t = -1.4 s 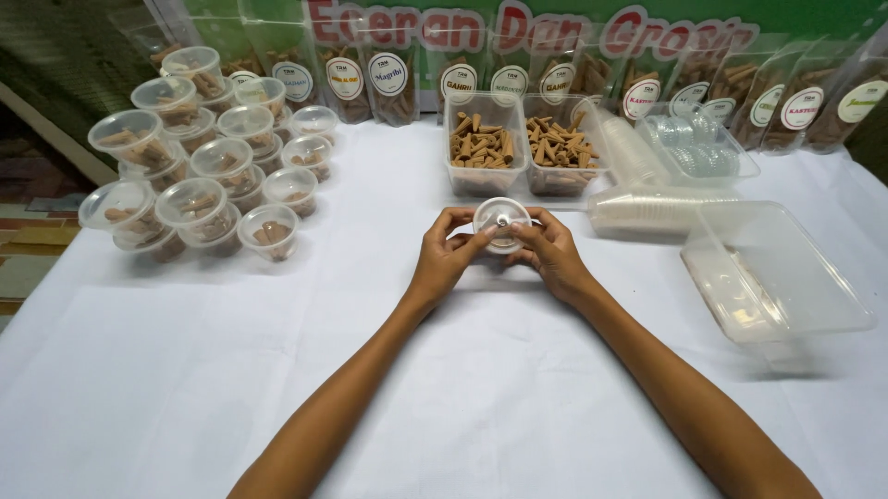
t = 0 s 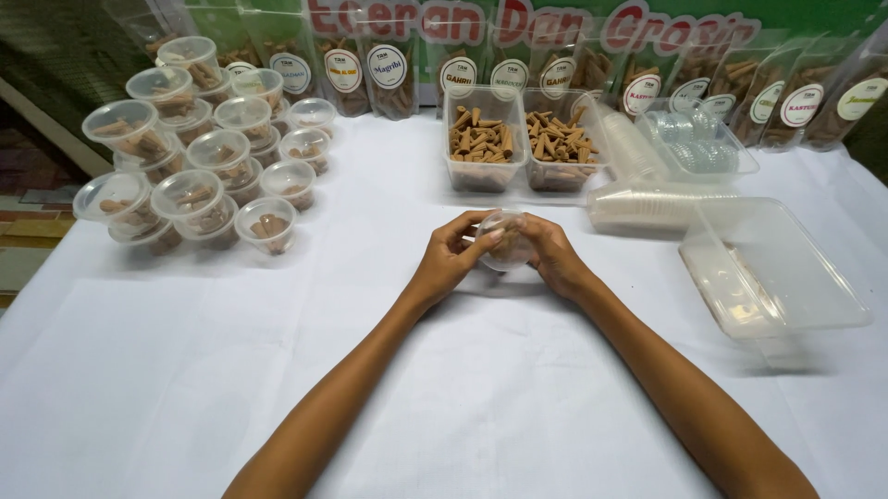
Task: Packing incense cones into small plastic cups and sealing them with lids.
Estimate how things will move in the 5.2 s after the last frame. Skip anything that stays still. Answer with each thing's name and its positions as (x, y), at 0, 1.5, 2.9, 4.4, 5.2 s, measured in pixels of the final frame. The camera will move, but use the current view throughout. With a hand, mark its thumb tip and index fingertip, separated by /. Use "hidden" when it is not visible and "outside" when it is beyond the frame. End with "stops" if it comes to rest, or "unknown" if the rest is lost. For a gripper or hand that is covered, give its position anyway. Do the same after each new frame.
left hand: (505, 235)/(505, 215) (491, 224)/(489, 221) (493, 222)/(469, 239) (481, 215)/(467, 247) (487, 223)/(474, 256)
right hand: (511, 213)/(497, 227) (504, 231)/(493, 242) (494, 232)/(480, 223) (501, 228)/(497, 219) (510, 220)/(500, 226)

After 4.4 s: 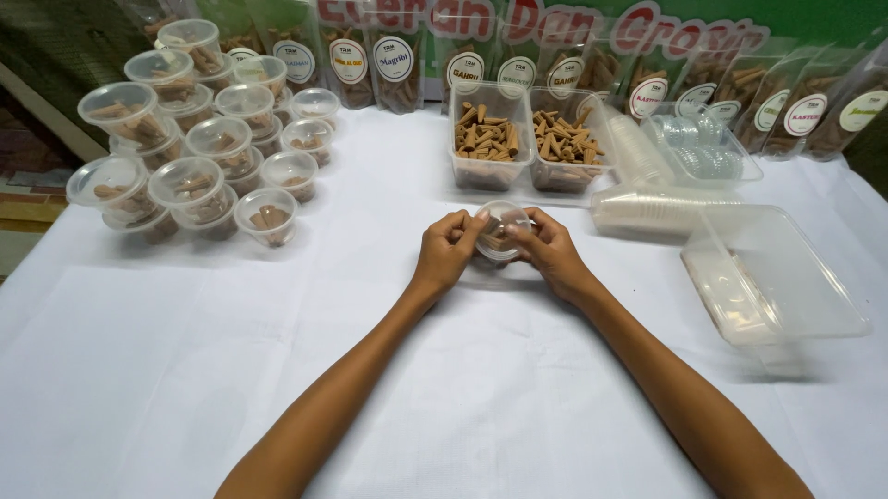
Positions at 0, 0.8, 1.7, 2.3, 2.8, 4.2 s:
small clear lidded cup of incense cones: (501, 231) (505, 236) (503, 245) (503, 244) (502, 237) (428, 196)
left hand: (486, 213)/(470, 244) (493, 221)/(478, 253) (498, 230)/(471, 259) (499, 226)/(469, 264) (496, 222)/(468, 263) (422, 203)/(403, 199)
right hand: (506, 226)/(501, 217) (515, 219)/(505, 224) (514, 224)/(517, 233) (511, 225)/(499, 231) (501, 240)/(495, 220) (442, 221)/(451, 188)

